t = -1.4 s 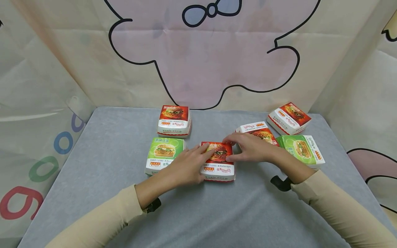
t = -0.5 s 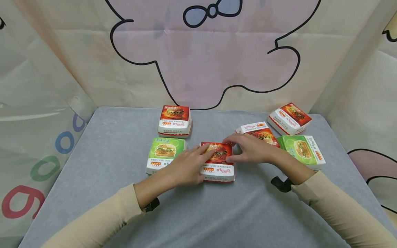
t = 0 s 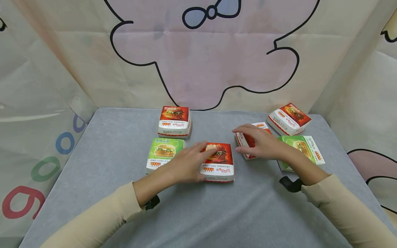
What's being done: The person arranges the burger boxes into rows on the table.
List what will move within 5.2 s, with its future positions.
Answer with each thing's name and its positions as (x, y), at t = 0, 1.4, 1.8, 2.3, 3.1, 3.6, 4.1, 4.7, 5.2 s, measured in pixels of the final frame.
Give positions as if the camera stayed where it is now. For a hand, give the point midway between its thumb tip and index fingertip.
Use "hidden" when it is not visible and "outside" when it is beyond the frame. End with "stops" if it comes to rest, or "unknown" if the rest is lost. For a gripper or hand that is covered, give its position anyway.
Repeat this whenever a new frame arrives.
red and white burger box: (257, 138) (248, 136) (242, 132) (238, 127) (231, 125) (228, 124) stops
left hand: (216, 165) (221, 121) (223, 122) (226, 138) (227, 134) (227, 134) (227, 135) (227, 135) (225, 127)
right hand: (237, 142) (254, 136) (247, 134) (242, 130) (236, 128) (233, 128) (234, 125) (236, 123) (237, 123)

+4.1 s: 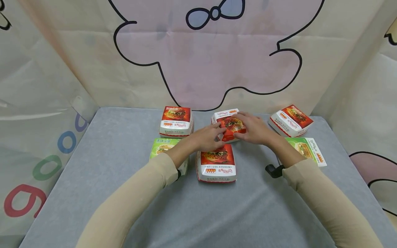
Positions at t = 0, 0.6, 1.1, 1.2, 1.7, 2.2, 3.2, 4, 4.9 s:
red and white burger box: (230, 125) (229, 124) (229, 125) (229, 125) (228, 125) (226, 125) (224, 124) (222, 123) (221, 122)
left hand: (229, 136) (229, 136) (227, 129) (227, 128) (225, 130) (225, 131) (225, 129) (226, 135) (227, 134)

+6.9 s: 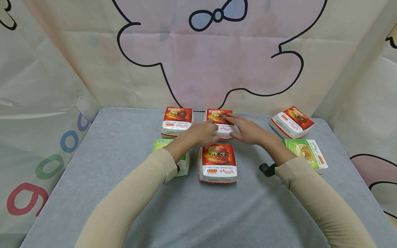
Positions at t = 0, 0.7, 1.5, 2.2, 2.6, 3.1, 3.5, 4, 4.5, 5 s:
green and white burger box: (304, 156) (304, 156) (304, 156) (304, 156) (304, 156) (304, 156) (302, 155) (296, 156) (287, 156) (280, 155)
left hand: (222, 134) (222, 134) (220, 134) (220, 127) (230, 123) (240, 133) (248, 139) (255, 145) (263, 151) (265, 156)

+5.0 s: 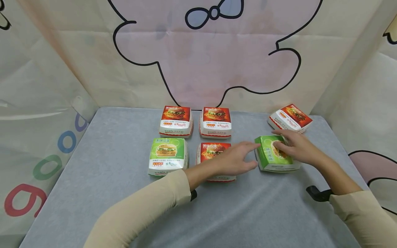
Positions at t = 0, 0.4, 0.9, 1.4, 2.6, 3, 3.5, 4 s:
green and white burger box: (277, 153) (273, 153) (269, 154) (267, 154) stops
left hand: (263, 154) (264, 158) (265, 165) (265, 171) (262, 173) (262, 170) (264, 165) (265, 170)

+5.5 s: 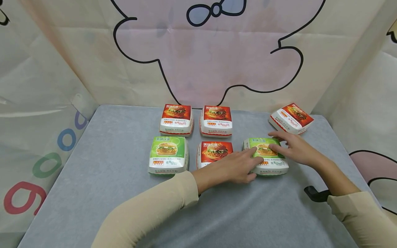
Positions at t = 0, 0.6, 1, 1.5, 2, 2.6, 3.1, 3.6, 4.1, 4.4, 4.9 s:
red and white burger box: (292, 119) (292, 119) (292, 119) (292, 119) (292, 119) (292, 119) (292, 119) (292, 119) (291, 120) (287, 121) (279, 121)
left hand: (264, 169) (264, 171) (264, 172) (263, 171) (263, 172) (261, 160) (255, 134) (247, 116) stops
right hand: (272, 142) (272, 143) (272, 144) (272, 144) (272, 144) (278, 137) (300, 115) (304, 113) (303, 116) (301, 117) (291, 118)

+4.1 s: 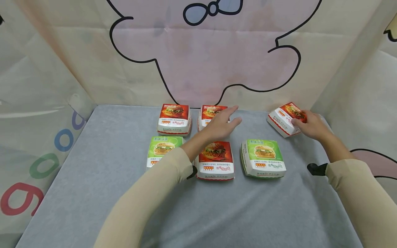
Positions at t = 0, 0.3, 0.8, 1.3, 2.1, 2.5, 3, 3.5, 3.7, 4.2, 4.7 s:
red and white burger box: (288, 119) (285, 120) (276, 120) (268, 120) (261, 121) (259, 122) stops
left hand: (243, 111) (243, 112) (244, 113) (246, 115) (254, 119) (252, 122) (253, 120) (255, 125) (255, 126) (257, 128) (257, 131)
right hand: (301, 115) (298, 116) (289, 117) (280, 117) (270, 119) (268, 120) stops

